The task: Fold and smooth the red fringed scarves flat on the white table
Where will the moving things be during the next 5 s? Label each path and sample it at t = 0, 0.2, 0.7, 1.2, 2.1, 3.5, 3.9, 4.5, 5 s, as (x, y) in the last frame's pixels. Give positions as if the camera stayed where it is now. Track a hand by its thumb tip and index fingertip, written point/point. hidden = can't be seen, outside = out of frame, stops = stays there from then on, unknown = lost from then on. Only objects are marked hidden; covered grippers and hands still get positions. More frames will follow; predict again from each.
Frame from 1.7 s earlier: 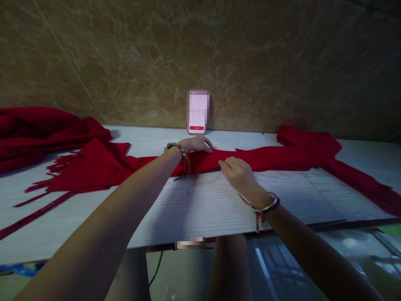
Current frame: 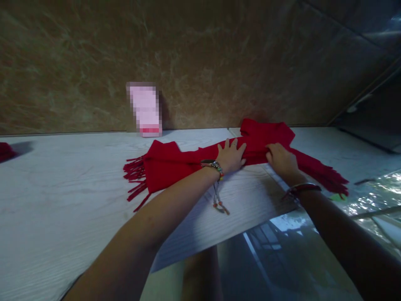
red fringed scarf: (204, 157) (201, 154) (146, 163) (79, 196) (90, 189) (86, 188) (85, 191) (95, 188) (99, 189)
left hand: (247, 161)/(246, 145) (239, 157)/(241, 144) (169, 169)/(182, 157) (113, 200)/(127, 174) (121, 188)/(141, 164) (93, 185)/(120, 165) (90, 199)/(124, 179) (150, 171)/(157, 157) (151, 172)/(157, 159)
right hand: (269, 151)/(265, 147) (267, 151)/(262, 146) (224, 157)/(218, 152) (183, 165)/(175, 160) (193, 163)/(186, 157) (186, 167)/(171, 160) (189, 173)/(173, 168) (184, 157)/(177, 142) (178, 151)/(166, 146)

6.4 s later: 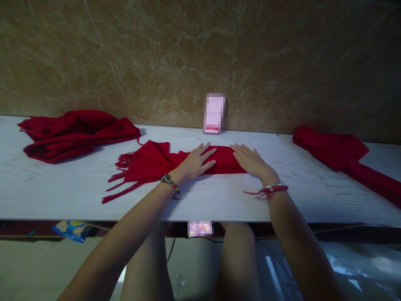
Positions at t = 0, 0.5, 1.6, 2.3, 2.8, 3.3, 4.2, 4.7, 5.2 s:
red fringed scarf: (184, 160) (214, 157) (231, 154) (230, 157) (237, 158) (237, 158) (224, 160) (220, 160) (216, 161)
left hand: (215, 162)/(216, 150) (216, 167)/(219, 154) (181, 142)/(183, 136) (177, 147)/(180, 133) (178, 150)/(175, 136) (186, 160)/(179, 142) (112, 156)/(122, 154) (173, 155)/(175, 147) (160, 151)/(159, 150)
right hand: (233, 154)/(228, 147) (260, 151)/(253, 145) (206, 161)/(202, 155) (231, 147)/(232, 140) (245, 151)/(243, 144) (239, 151)/(238, 143) (247, 151)/(240, 147) (212, 164)/(206, 153) (219, 155)/(215, 156)

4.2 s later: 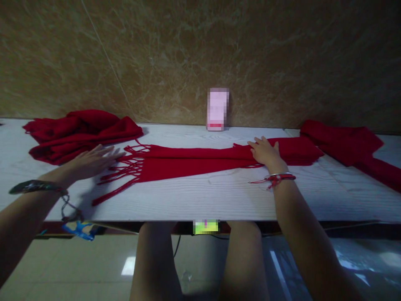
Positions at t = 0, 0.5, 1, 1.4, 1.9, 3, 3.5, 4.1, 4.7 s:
red fringed scarf: (229, 157) (225, 157) (221, 158) (217, 160) (215, 162) (227, 156) stops
left hand: (116, 156)/(126, 154) (176, 154)/(179, 145) (164, 150)/(162, 149) (158, 175)/(164, 171) (140, 175)/(147, 175) (185, 156)/(187, 148) (191, 157)/(185, 144) (194, 169)/(198, 157) (186, 164)/(193, 164)
right hand: (252, 148)/(245, 143) (216, 161)/(211, 150) (224, 152)/(220, 153) (225, 163)/(216, 166) (225, 165)/(220, 170) (201, 172)/(193, 161) (215, 160)/(209, 149) (206, 168)/(199, 161) (207, 165)/(204, 168)

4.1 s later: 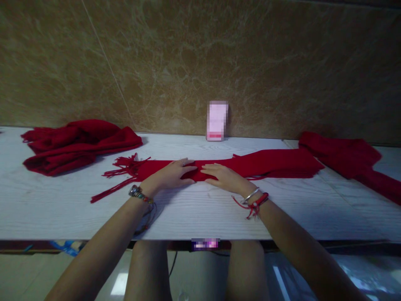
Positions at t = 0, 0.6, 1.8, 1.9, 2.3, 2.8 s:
left hand: (193, 181)/(197, 168) (184, 176)/(192, 176) (192, 175)/(193, 163) (189, 173)/(189, 162) (194, 175)/(191, 161) (192, 173)/(185, 160)
right hand: (205, 180)/(198, 172) (206, 176)/(203, 179) (213, 170)/(212, 159) (214, 171)/(212, 161) (209, 174)/(206, 163) (217, 167)/(217, 155)

